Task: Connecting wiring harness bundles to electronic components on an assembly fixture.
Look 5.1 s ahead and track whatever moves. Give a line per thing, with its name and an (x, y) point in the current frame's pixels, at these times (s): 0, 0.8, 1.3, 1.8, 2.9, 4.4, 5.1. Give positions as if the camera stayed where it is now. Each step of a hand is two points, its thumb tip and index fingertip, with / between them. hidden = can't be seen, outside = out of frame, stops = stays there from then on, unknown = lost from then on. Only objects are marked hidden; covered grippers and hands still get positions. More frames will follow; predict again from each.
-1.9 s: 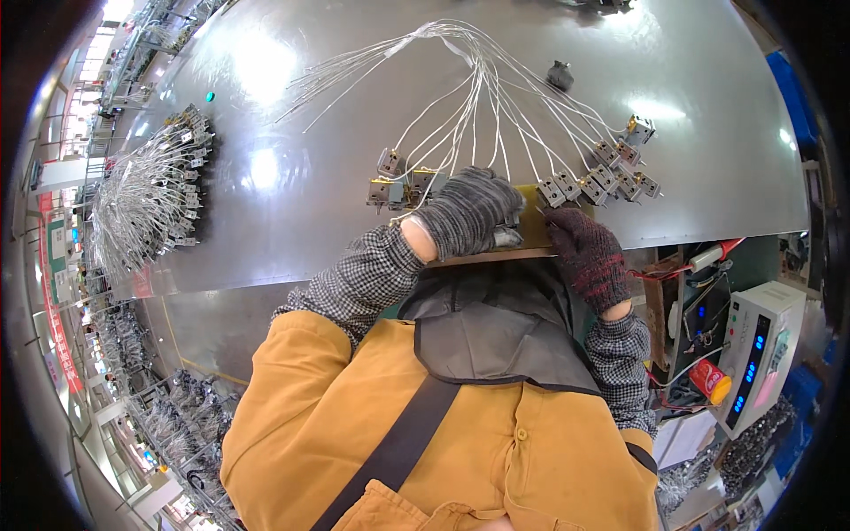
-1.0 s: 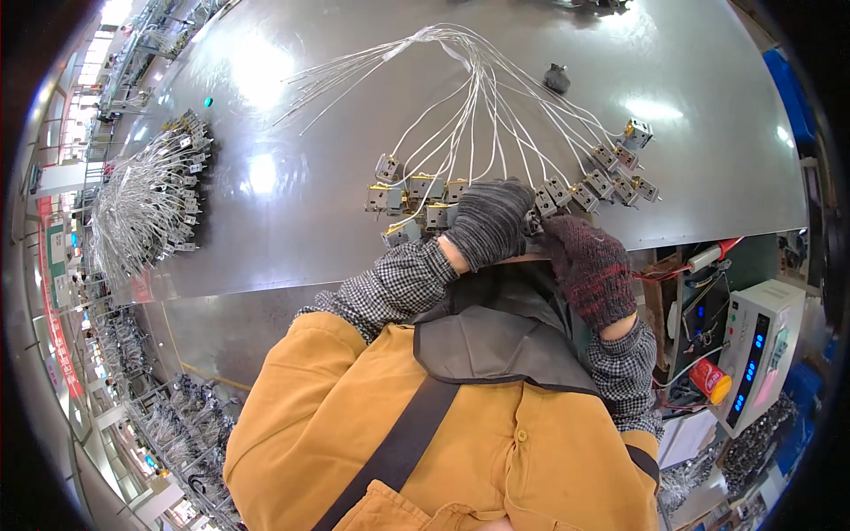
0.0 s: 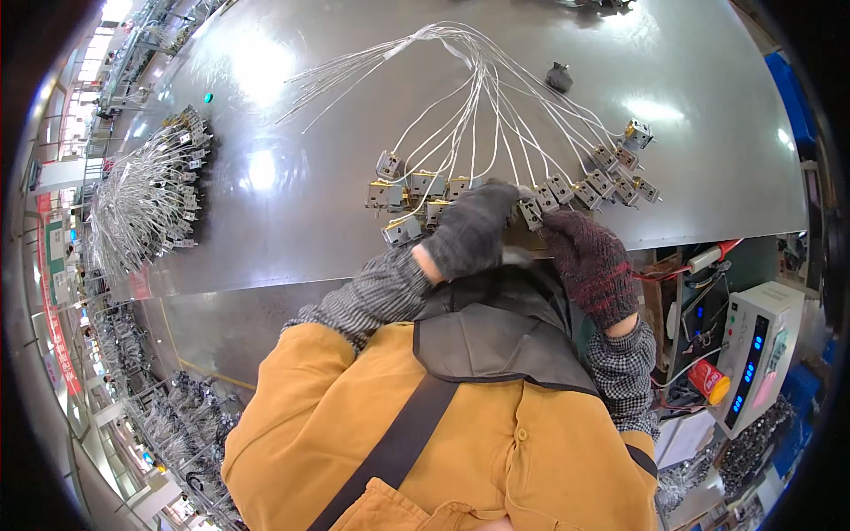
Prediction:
left hand: (526, 260)/(531, 191) (513, 225)/(513, 195) (523, 239)/(516, 198) (524, 234)/(517, 196) (483, 217)/(492, 166) (519, 236)/(518, 202) (521, 236)/(523, 184)
right hand: (552, 238)/(548, 221) (563, 225)/(561, 214) (552, 242)/(547, 222) (548, 240)/(539, 218) (509, 259)/(500, 241) (554, 243)/(548, 224) (542, 247)/(535, 233)

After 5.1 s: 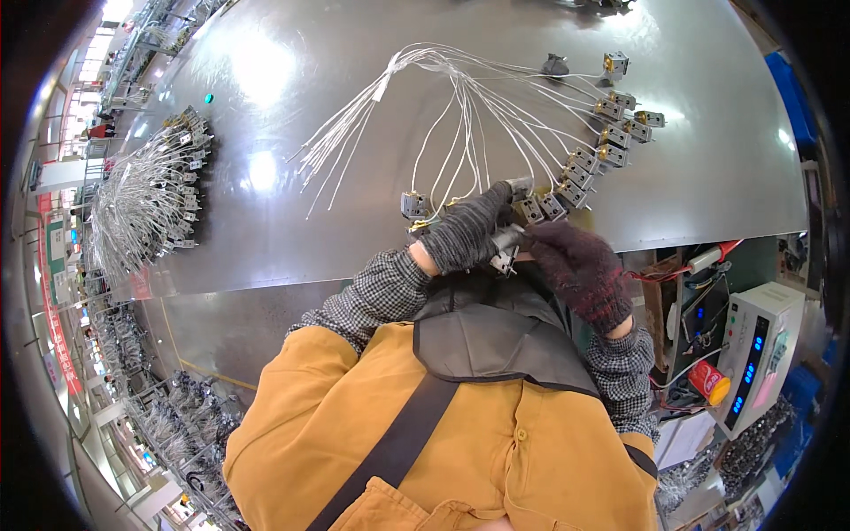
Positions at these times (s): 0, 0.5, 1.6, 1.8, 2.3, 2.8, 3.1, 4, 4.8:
bundle of metal components with white wires: (502, 122) (503, 121) (507, 106) (508, 104) (509, 103) (509, 101) (508, 96) (500, 96) (501, 104)
yellow-handled screwdriver: hidden (542, 222) hidden hidden hidden (525, 221) (557, 206) hidden hidden
left hand: (520, 237)/(522, 185) (498, 269)/(500, 225) (515, 238)/(512, 215) (515, 238)/(511, 215) (485, 226)/(495, 174) (499, 216)/(494, 177) (504, 216)/(502, 192) (525, 238)/(523, 201) (487, 210)/(480, 168)
right hand: (540, 248)/(533, 234) (551, 232)/(545, 219) (551, 240)/(544, 224) (552, 238)/(546, 223) (550, 236)/(546, 222) (537, 236)/(533, 221) (562, 218)/(558, 202) (555, 239)/(549, 219) (519, 250)/(511, 235)

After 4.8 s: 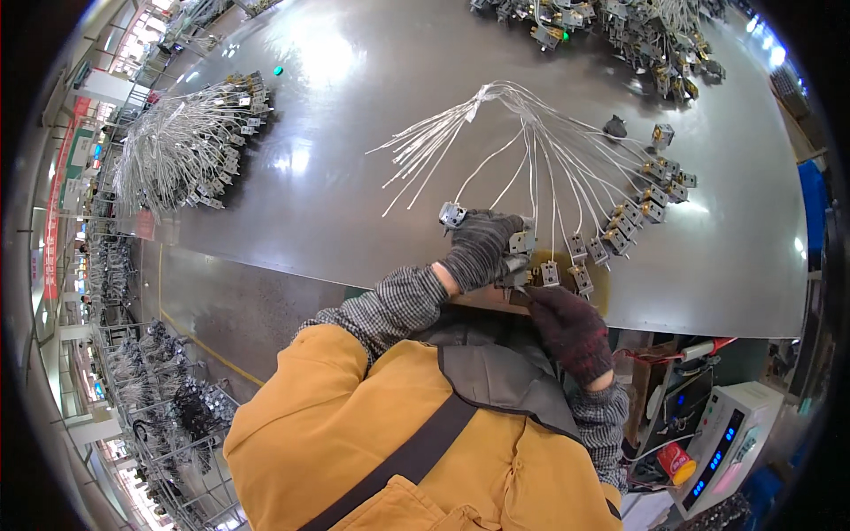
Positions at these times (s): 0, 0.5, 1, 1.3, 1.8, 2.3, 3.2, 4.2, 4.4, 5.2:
bundle of metal components with white wires: (558, 170) (557, 163) (560, 163) (561, 165) (560, 164) (563, 164) (563, 169) (570, 159) stops
left hand: (518, 263)/(522, 223) (535, 278)/(546, 251) (532, 287)/(543, 259) (536, 298)/(549, 262) (531, 295)/(548, 263) (543, 298)/(554, 259) (513, 313)/(533, 269) (541, 295)/(540, 261) (542, 295)/(541, 259) (509, 285)/(518, 227)
right hand: (542, 307)/(537, 291) (575, 291)/(574, 274) (572, 301)/(570, 285) (565, 302)/(565, 284) (571, 305)/(568, 283) (572, 304)/(569, 286) (570, 299)/(568, 283) (566, 305)/(564, 284) (569, 306)/(567, 287) (542, 309)/(538, 293)

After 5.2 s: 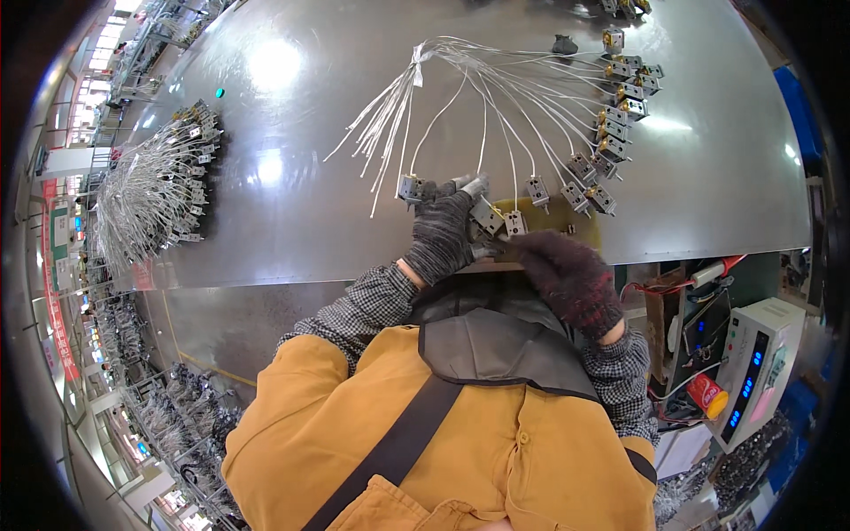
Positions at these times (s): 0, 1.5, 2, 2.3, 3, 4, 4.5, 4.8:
yellow-handled screwdriver: hidden (565, 225) (561, 225) (559, 225) (554, 225) (545, 227) hidden hidden
left hand: (492, 243)/(485, 180) (523, 220)/(516, 194) (531, 249)/(527, 211) (531, 250)/(525, 208) (509, 230)/(510, 170) (521, 238)/(525, 202) (530, 242)/(528, 205) (528, 243)/(527, 204)
right hand: (527, 261)/(520, 245) (574, 236)/(573, 220) (553, 249)/(545, 228) (561, 252)/(552, 231) (566, 245)/(561, 229) (555, 240)/(551, 223) (554, 249)/(545, 226) (559, 253)/(549, 227)

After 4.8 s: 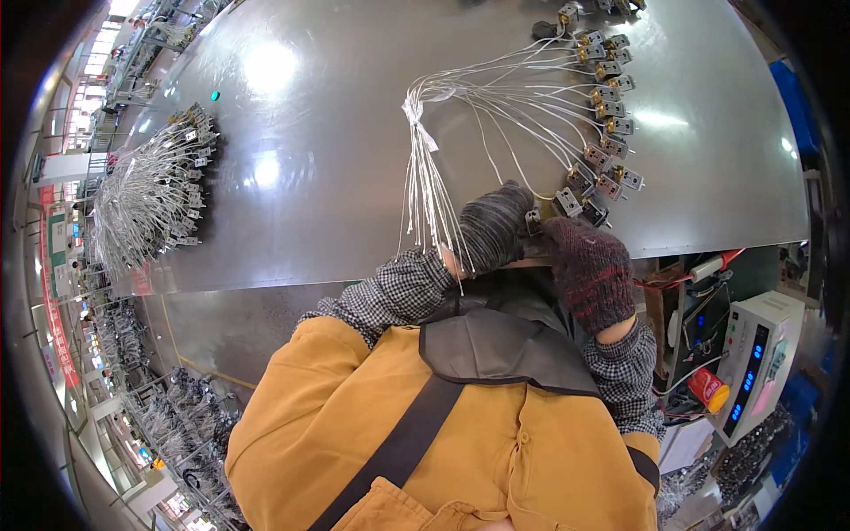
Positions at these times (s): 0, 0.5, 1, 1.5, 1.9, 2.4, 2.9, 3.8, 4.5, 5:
bundle of metal components with white wires: (522, 106) (520, 108) (519, 108) (481, 89) (456, 53) (464, 89) (434, 111) (442, 121) (452, 122) (454, 121)
yellow-handled screwdriver: hidden hidden hidden hidden (653, 141) (689, 129) stops
small dark knob: (543, 32) (543, 32) (543, 32) (543, 32) (547, 38) (552, 45) (576, 129) (563, 254) (575, 261) (577, 262)
left hand: (528, 241)/(526, 202) (472, 182)/(455, 142) (447, 75)/(435, 53) (412, 27)/(395, 14) (631, 79)/(592, 33) (557, 208)/(583, 187) (523, 251)/(548, 231) (549, 228)/(539, 191) (570, 249)/(562, 208) (571, 241)/(562, 206)
right hand: (559, 251)/(549, 225) (583, 230)/(580, 214) (562, 278)/(552, 264) (565, 229)/(559, 208) (650, 144)/(659, 122) (555, 46)/(545, 26) (580, 138)/(576, 121) (553, 270)/(557, 237) (574, 266)/(574, 251) (578, 265)/(589, 243)

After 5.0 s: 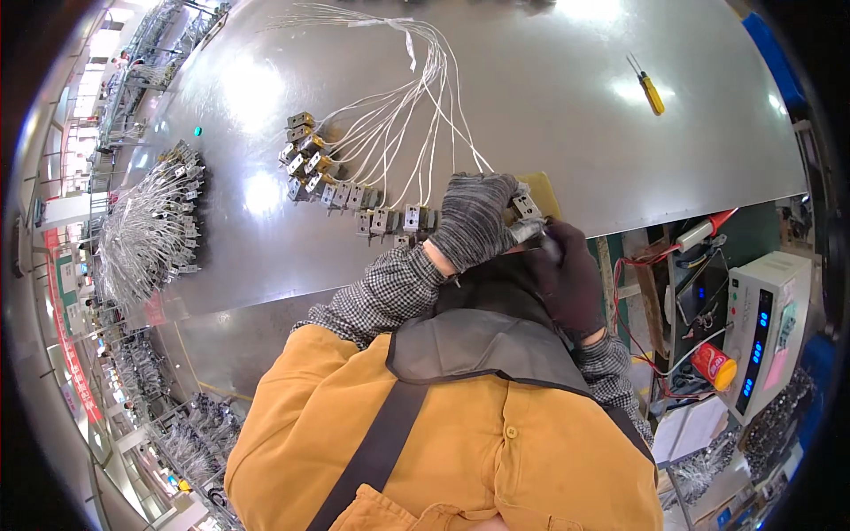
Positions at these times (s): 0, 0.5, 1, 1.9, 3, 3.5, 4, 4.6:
small dark knob: (534, 245) (531, 245) (540, 235) hidden (543, 194) hidden hidden hidden
left hand: (532, 225)/(517, 191) (479, 248)/(485, 209) (520, 229)/(518, 194) (537, 234)/(515, 195) (499, 240)/(492, 201) (518, 234)/(512, 195) (532, 237)/(519, 197) (534, 235)/(519, 194)
right hand: (541, 249)/(552, 225) (536, 260)/(527, 241) (549, 243)/(549, 228) (531, 250)/(539, 235) (564, 198)/(547, 189) (538, 253)/(539, 230) (536, 255)/(543, 235) (529, 261)/(549, 233)

